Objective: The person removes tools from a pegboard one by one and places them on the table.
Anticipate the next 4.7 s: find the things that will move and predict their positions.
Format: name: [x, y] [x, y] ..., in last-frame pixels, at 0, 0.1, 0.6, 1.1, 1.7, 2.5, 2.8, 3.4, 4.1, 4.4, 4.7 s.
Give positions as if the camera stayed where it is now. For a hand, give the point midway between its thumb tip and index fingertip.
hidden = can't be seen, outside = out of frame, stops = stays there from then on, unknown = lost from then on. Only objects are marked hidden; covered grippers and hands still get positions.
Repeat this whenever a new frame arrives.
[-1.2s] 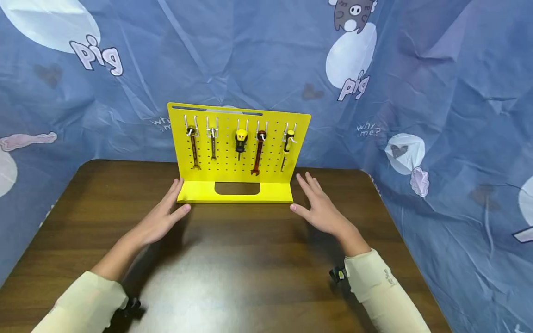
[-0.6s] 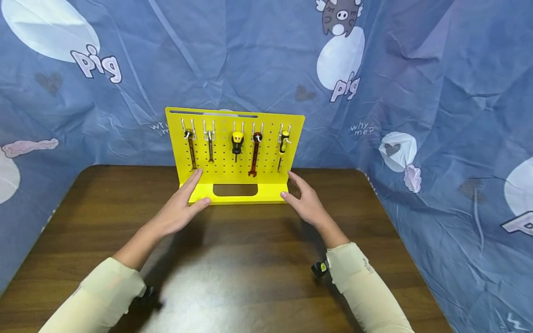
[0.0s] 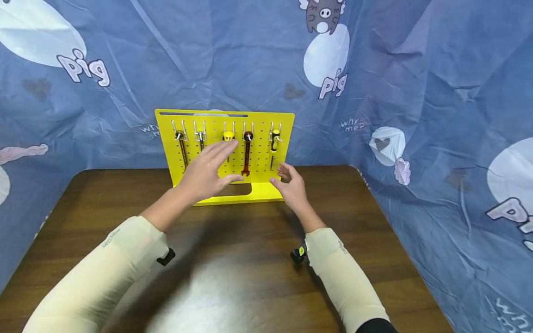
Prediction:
long yellow and black screwdriver: [273, 149] [273, 149] [273, 149] [273, 149] [273, 149] [273, 152] [272, 152] [275, 153] [276, 156] stops
left hand: [239, 162] [244, 157] [260, 141] [275, 136] [275, 141] [272, 138] [273, 138] [273, 138] [275, 139] stops

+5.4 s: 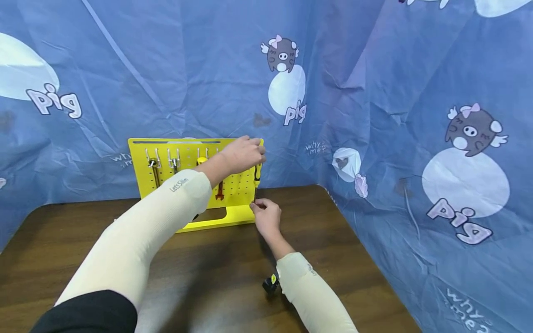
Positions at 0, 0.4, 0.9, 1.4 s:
long yellow and black screwdriver: [257, 180] [266, 188] [279, 198] [280, 211]
left hand: [254, 162] [263, 168] [276, 178] [275, 192]
right hand: [250, 201] [260, 210] [273, 221] [277, 233]

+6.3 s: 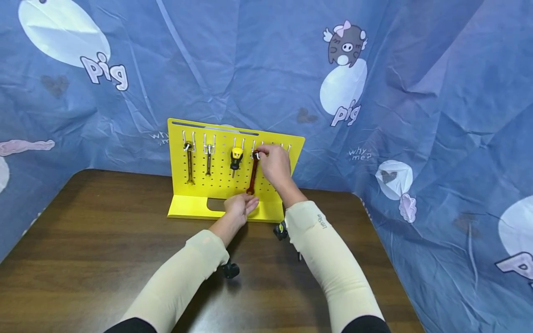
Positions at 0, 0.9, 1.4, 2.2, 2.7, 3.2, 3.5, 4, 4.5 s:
red wrench: [254, 172] [257, 175] [261, 185] [263, 199] [282, 215] [294, 225] [293, 231] [290, 243] [291, 247]
left hand: [248, 193] [254, 196] [262, 210] [263, 227] [280, 243] [292, 252] [292, 257] [283, 263] [283, 266]
right hand: [256, 151] [260, 152] [259, 156] [263, 167] [282, 180] [293, 193] [291, 201] [290, 214] [292, 220]

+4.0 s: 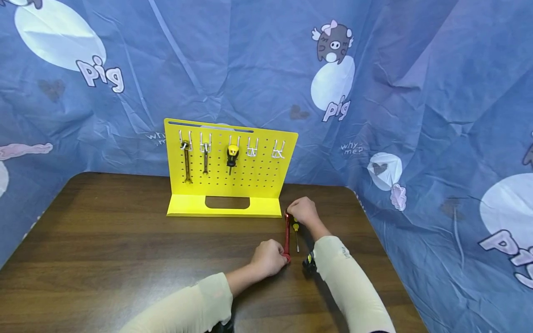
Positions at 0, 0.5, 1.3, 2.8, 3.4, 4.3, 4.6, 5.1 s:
red wrench: [287, 237] [288, 241] [287, 243] [286, 248] stops
left hand: [281, 256] [281, 259] [281, 260] [231, 184] [226, 175] [232, 172] stops
right hand: [287, 209] [288, 214] [289, 215] [251, 157] [234, 151] stops

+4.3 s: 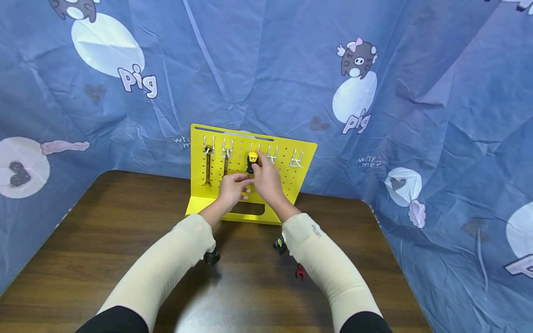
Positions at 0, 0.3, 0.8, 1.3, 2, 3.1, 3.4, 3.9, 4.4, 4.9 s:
stubby yellow and black screwdriver: [252, 164] [252, 165] [251, 166] [252, 168] [254, 175] [289, 226] [290, 236] [287, 242] stops
left hand: [250, 177] [250, 178] [251, 181] [251, 182] [253, 189] [284, 241] [286, 251] [284, 257] stops
right hand: [254, 157] [254, 156] [253, 157] [254, 158] [256, 164] [289, 211] [291, 221] [287, 230] [287, 231] [287, 226]

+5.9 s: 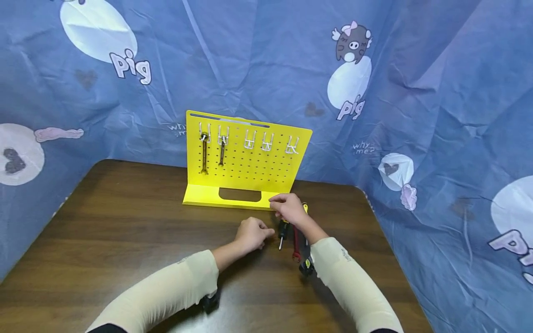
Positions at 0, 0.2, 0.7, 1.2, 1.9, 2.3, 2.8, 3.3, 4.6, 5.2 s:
small silver wrench: [222, 152] [222, 152] [222, 152] [222, 152] [222, 152] [224, 153] [225, 154] [225, 156] [226, 167] [248, 192]
left hand: [269, 230] [260, 216] [234, 182] [220, 170] [221, 167] [222, 167] [226, 166] [227, 168] [231, 183] [249, 209]
right hand: [267, 200] [258, 195] [235, 175] [227, 151] [226, 140] [226, 141] [224, 139] [224, 141] [223, 148] [246, 171]

